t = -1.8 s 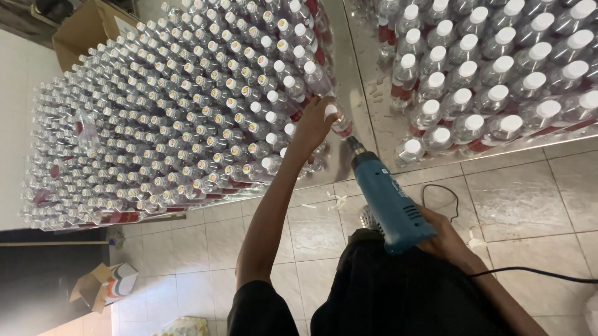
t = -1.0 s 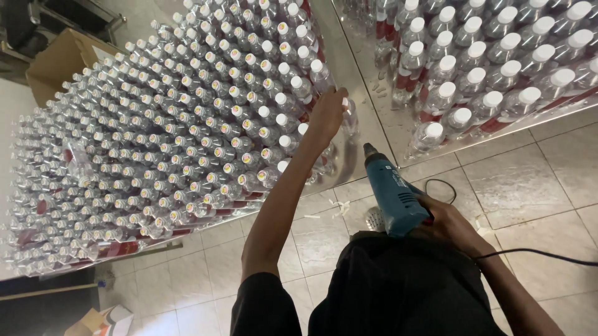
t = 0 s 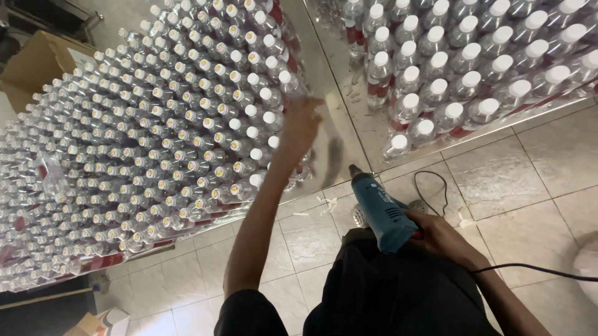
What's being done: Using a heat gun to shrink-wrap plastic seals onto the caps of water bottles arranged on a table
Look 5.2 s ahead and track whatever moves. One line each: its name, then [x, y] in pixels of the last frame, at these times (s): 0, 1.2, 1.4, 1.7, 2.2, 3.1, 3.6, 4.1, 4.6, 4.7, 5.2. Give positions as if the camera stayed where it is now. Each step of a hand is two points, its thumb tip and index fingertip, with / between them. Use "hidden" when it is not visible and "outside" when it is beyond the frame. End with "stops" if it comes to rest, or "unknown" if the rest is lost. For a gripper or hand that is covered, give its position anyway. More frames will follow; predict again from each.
teal heat gun: [380, 210] [390, 190] [393, 196] [386, 191] [382, 190] [377, 193] [399, 197] [403, 197] [397, 190] stops
water bottle with white cap: [395, 147] [329, 130] [327, 125] [330, 126] [326, 124] [320, 124] [308, 109] hidden hidden hidden hidden
water bottle with white cap: [378, 77] [378, 77] [378, 77] [378, 77] [378, 77] [378, 77] [378, 77] [373, 81] [341, 120] stops
left hand: [322, 128]/[324, 103] [331, 123]/[320, 117] [322, 121]/[325, 109] [330, 114]/[318, 109] [328, 110]/[316, 104] [324, 117]/[314, 106] [313, 114]/[308, 87] [348, 87]/[370, 69] [340, 117]/[335, 106] [335, 118]/[338, 107] [338, 113]/[328, 106]
right hand: [405, 243]/[398, 214] [410, 226]/[409, 203] [417, 235]/[409, 202] [401, 226]/[401, 192] [402, 226]/[395, 197] [392, 223]/[386, 191] [412, 227]/[411, 198] [422, 232]/[413, 205] [418, 230]/[412, 197] [413, 228]/[411, 193] [416, 230]/[409, 198]

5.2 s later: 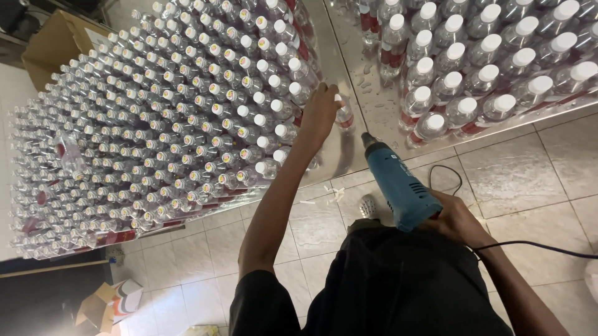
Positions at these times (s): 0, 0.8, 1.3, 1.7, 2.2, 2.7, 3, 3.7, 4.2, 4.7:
teal heat gun: [398, 184] [398, 191] [393, 191] [401, 199] [416, 206] [441, 206] [425, 194] [416, 193] [436, 183] [438, 186]
water bottle with white cap: [343, 111] [340, 111] [334, 115] [316, 123] [334, 112] [334, 112] [334, 112] hidden hidden hidden
water bottle with white cap: [427, 130] [427, 130] [427, 130] [427, 130] [434, 124] [365, 136] [353, 135] [341, 140] [340, 141] [349, 137]
left hand: [345, 103]/[336, 96] [341, 97]/[336, 89] [330, 110]/[331, 99] [308, 120]/[306, 112] [433, 134]/[441, 123] [352, 135]/[362, 125] [334, 139]/[349, 129] [341, 125]/[334, 119] [339, 121]/[332, 113] [343, 129]/[342, 117]
right hand: [417, 225]/[412, 193] [420, 231]/[411, 192] [412, 224]/[403, 188] [425, 231]/[416, 198] [442, 237]/[431, 206] [473, 238]/[454, 209] [458, 221]/[443, 196] [440, 238]/[439, 208] [448, 226]/[443, 197] [457, 218]/[445, 199]

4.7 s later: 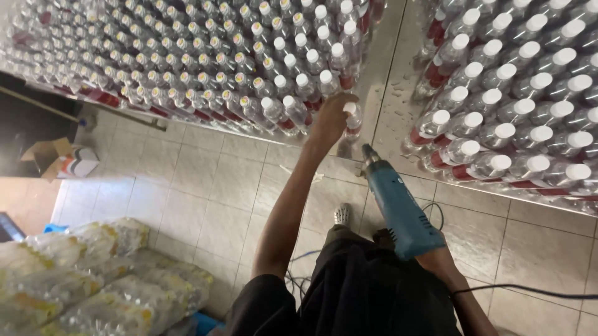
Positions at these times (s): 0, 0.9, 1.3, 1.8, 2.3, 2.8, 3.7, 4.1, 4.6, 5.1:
teal heat gun: [400, 205] [400, 216] [415, 226] [418, 219] [405, 204] [403, 200] [411, 201] [411, 202] [394, 200] [348, 196]
water bottle with white cap: [352, 119] [326, 108] [317, 105] [317, 105] [317, 105] [317, 105] hidden hidden hidden hidden
water bottle with white cap: [429, 129] [429, 129] [428, 122] [364, 120] [359, 118] [358, 118] [355, 125] [326, 135] [288, 129] [295, 121]
left hand: [351, 112]/[357, 101] [321, 115]/[321, 92] [430, 128]/[456, 107] [368, 123]/[374, 104] [368, 114]/[359, 101] [367, 109]/[357, 98] [355, 123]/[354, 104] [320, 135]/[318, 122] [283, 125]/[276, 109] [305, 103]/[292, 87]
right hand: [398, 239]/[398, 219] [412, 241]/[417, 220] [424, 264]/[431, 243] [412, 252]/[420, 230] [434, 257]/[438, 237] [418, 234]/[420, 221] [414, 233]/[416, 216] [415, 234]/[423, 227] [400, 233]/[409, 213] [370, 225]/[365, 202]

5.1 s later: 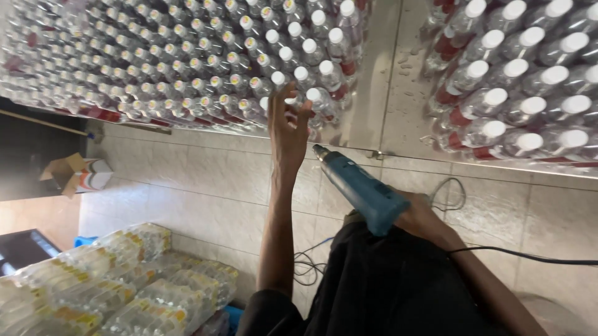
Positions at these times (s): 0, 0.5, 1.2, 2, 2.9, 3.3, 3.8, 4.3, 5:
teal heat gun: [363, 189] [434, 204] [430, 184] [430, 192] [425, 192] [422, 192] [417, 196] [425, 208] [430, 199]
water bottle with white cap: [463, 82] [468, 79] [421, 94] [410, 95] [400, 100] [329, 130] [312, 126] stops
water bottle with white cap: [480, 134] [480, 134] [480, 134] [480, 134] [480, 134] [480, 134] [480, 134] [454, 134] [415, 110]
left hand: [310, 104]/[294, 87] [466, 90]/[493, 72] [436, 85]/[427, 73] [420, 81]/[415, 73] [396, 96]/[395, 83] [324, 130]/[324, 121] [385, 120]/[389, 104] [439, 140]/[453, 121] [418, 100]/[411, 84]
right hand: [387, 216]/[381, 194] [433, 244]/[434, 221] [430, 225]/[431, 210] [433, 226]/[437, 213] [434, 231]/[442, 208] [430, 227]/[435, 206] [424, 234]/[436, 204] [430, 244]/[441, 216] [439, 235]/[443, 217]

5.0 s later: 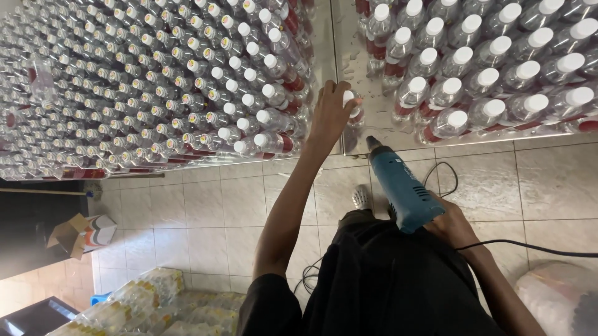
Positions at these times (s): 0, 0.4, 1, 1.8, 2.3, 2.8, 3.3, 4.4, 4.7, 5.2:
teal heat gun: [402, 186] [408, 183] [403, 180] [405, 189] [406, 193] [400, 184] [397, 181] [354, 68] [354, 96] [361, 90]
water bottle with white cap: [353, 108] [352, 106] [354, 107] [348, 111] [315, 126] [296, 132] hidden hidden hidden hidden
left hand: [358, 97]/[349, 85] [356, 94]/[350, 85] [359, 90]/[346, 86] [346, 103]/[349, 95] [309, 122]/[304, 97] [295, 135]/[295, 121] [362, 58]/[366, 47] outside outside outside
right hand: [418, 219]/[417, 201] [419, 225]/[423, 194] [416, 214]/[420, 191] [421, 232]/[426, 188] [427, 222]/[424, 193] [420, 219]/[421, 180] [411, 215]/[410, 189] [335, 101]/[352, 93] [348, 129]/[357, 126] [355, 127]/[363, 122]

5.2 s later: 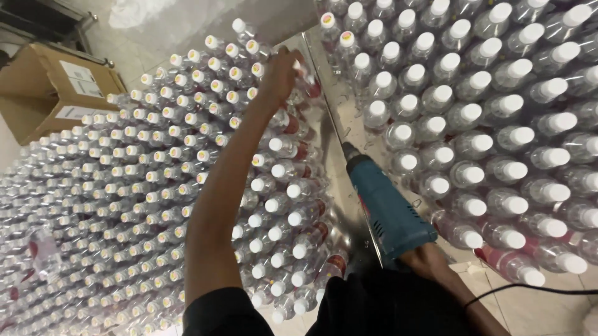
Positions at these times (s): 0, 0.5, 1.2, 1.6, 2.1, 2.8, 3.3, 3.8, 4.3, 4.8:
teal heat gun: [386, 205] [378, 193] [376, 193] [375, 199] [370, 205] [362, 196] [368, 205] [369, 206] [369, 212] [376, 207]
water bottle with yellow-marked cap: [306, 79] [317, 115] [318, 115] [318, 112] [319, 113] [316, 110] [295, 49] [280, 45] [269, 30] [269, 30]
water bottle with yellow-marked cap: [331, 34] [331, 34] [331, 34] [331, 34] [331, 34] [331, 34] [331, 34] [331, 34] [325, 42] [325, 120]
left hand: [291, 67]/[300, 65] [314, 107]/[314, 95] [317, 102]/[311, 97] [312, 92]/[311, 87] [318, 102]/[316, 91] [315, 102]/[305, 96] [279, 37]/[282, 31] [261, 26]/[270, 8] [314, 47]/[320, 43] [326, 116]/[320, 104]
right hand: [391, 251]/[398, 242] [389, 243]/[400, 241] [387, 235]/[386, 230] [388, 239]/[382, 228] [384, 244]/[382, 215] [378, 233]/[377, 216] [391, 244]/[382, 216] [384, 246]/[381, 213] [386, 253]/[383, 224] [390, 256]/[388, 234]

